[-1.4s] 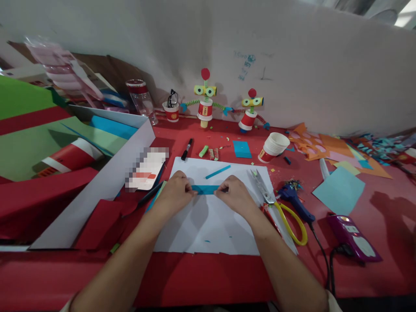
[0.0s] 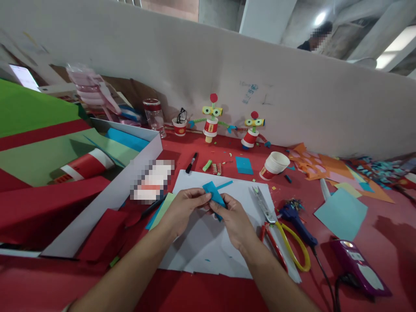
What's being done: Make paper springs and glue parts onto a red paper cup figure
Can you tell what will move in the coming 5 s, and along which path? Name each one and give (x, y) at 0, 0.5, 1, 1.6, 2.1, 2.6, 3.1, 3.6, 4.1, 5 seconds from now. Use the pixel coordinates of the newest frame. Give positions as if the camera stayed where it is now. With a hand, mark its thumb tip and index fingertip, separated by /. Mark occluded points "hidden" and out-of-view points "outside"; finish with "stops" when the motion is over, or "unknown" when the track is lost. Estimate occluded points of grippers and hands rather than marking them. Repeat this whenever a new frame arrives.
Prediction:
folded blue paper strip: (214, 195) (207, 214) (210, 209) (210, 211) (208, 211) (212, 211) (211, 210) (211, 209) (211, 209) (206, 208)
left hand: (212, 195)/(209, 202) (214, 205)/(214, 208) (208, 204)/(209, 207) (207, 207)/(210, 207) (196, 206)/(204, 205) (197, 211)/(208, 214) (201, 212)/(202, 215) (205, 211)/(205, 213) (203, 207)/(204, 213) (194, 209)/(198, 204)
right hand: (210, 201)/(210, 204) (217, 200)/(216, 202) (218, 200)/(217, 201) (216, 203)/(216, 204) (218, 206)/(215, 206) (224, 211)/(212, 208) (218, 216)/(216, 217) (218, 212)/(216, 215) (219, 208)/(217, 211) (220, 209)/(212, 207)

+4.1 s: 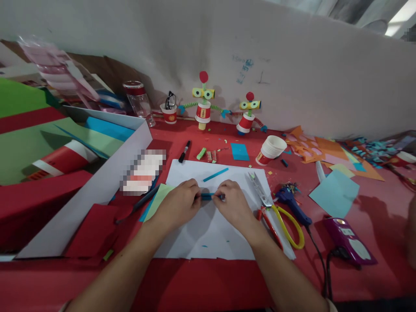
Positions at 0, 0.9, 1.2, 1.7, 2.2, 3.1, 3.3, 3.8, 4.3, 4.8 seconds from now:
folded blue paper strip: (207, 197) (202, 196) (201, 197) (208, 197) (216, 196) (210, 188) (210, 185) (213, 183) (211, 190) (212, 189)
left hand: (198, 196)/(199, 202) (189, 198)/(193, 193) (184, 199)/(191, 192) (185, 209)/(198, 195) (204, 194)/(207, 190) (207, 188)/(208, 186) (205, 187)/(207, 182) (206, 186)/(210, 181) (210, 195)/(213, 192) (214, 191)/(215, 195)
right hand: (215, 196)/(214, 199) (216, 196)/(208, 195) (217, 196)/(207, 196) (229, 206)/(210, 198) (228, 210)/(215, 200) (217, 187)/(216, 187) (219, 186)/(217, 182) (225, 182)/(222, 181) (216, 192)/(212, 189) (222, 182)/(221, 178)

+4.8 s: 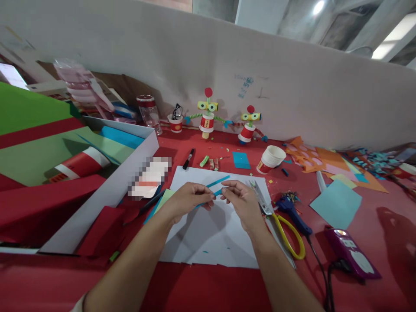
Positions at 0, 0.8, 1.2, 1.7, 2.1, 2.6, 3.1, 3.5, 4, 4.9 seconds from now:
folded blue paper strip: (213, 195) (216, 193) (218, 191) (219, 190) (221, 190) (219, 193) (214, 196) (216, 196) (213, 199) (209, 198)
dark blue hot glue gun: (292, 212) (292, 212) (292, 212) (292, 212) (292, 212) (292, 212) (292, 212) (292, 212) (297, 201) (259, 207)
left hand: (216, 197)/(216, 201) (213, 203)/(216, 200) (218, 196)/(218, 202) (215, 192)/(214, 201) (212, 193)/(211, 198) (209, 202)/(208, 204) (204, 205)/(203, 206) (208, 200)/(213, 199) (210, 203)/(211, 198) (199, 202)/(203, 201)
right hand: (223, 189)/(222, 185) (227, 184)/(229, 181) (225, 186)/(226, 182) (219, 188)/(219, 186) (226, 185)/(228, 188) (224, 185)/(226, 191) (221, 189)/(221, 192) (221, 190)/(219, 193) (271, 200)/(270, 192) (252, 210)/(250, 220)

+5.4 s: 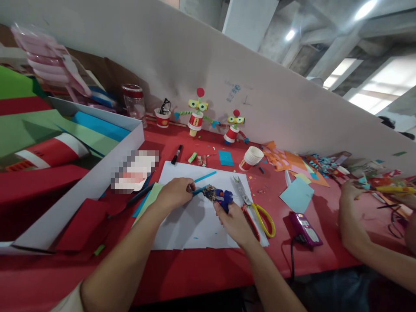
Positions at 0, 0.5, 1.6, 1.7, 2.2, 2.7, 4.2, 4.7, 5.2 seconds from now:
folded blue paper strip: (198, 192) (200, 190) (209, 181) (206, 181) (211, 180) (215, 181) (202, 178) (205, 191) (204, 187)
dark blue hot glue gun: (221, 198) (222, 194) (259, 193) (266, 197) (266, 197) (266, 197) (266, 197) (266, 197) (261, 194)
left hand: (188, 194)/(194, 192) (190, 191)/(195, 192) (202, 184)/(203, 184) (205, 182)/(205, 182) (210, 183)/(211, 182) (209, 186)/(211, 187) (207, 178)/(203, 183) (208, 191)/(203, 196) (198, 188)/(202, 190)
right hand: (215, 202)/(213, 206) (216, 200)/(214, 202) (252, 194)/(252, 182) (231, 189)/(234, 175) (211, 182)/(211, 179) (216, 179)/(216, 185) (208, 184)/(207, 188) (227, 174)/(227, 183) (262, 202)/(265, 194)

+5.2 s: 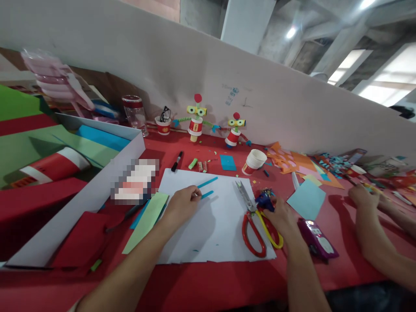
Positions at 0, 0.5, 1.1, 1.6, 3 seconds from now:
folded blue paper strip: (203, 196) (202, 203) (203, 200) (202, 201) (211, 190)
dark blue hot glue gun: (265, 201) (280, 194) (227, 209) (224, 209) (273, 210)
left hand: (198, 197)/(201, 199) (191, 203)/(197, 203) (194, 203)/(197, 203) (195, 203)/(197, 203) (203, 192)/(204, 198)
right hand: (267, 209)/(270, 201) (272, 201)/(277, 196) (222, 215)/(224, 228) (218, 213)/(221, 226) (204, 191)/(204, 196)

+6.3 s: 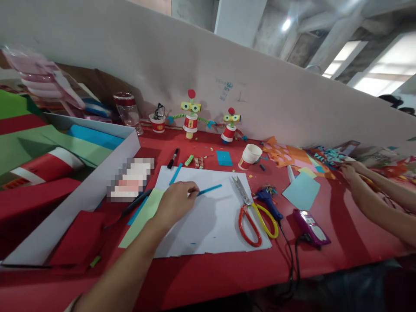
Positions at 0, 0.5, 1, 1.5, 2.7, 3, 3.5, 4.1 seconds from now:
folded blue paper strip: (207, 190) (199, 191) (201, 189) (199, 190) (198, 191) (200, 189) (208, 176) (215, 176)
dark blue hot glue gun: (268, 202) (266, 199) (266, 188) (214, 196) (215, 191) (237, 186) (267, 198) (267, 198)
left hand: (191, 194)/(195, 196) (185, 191)/(191, 192) (187, 194)/(190, 194) (185, 194)/(190, 195) (185, 192)/(190, 195) (185, 194)/(189, 196) (198, 186)/(196, 187) (201, 186)/(202, 187)

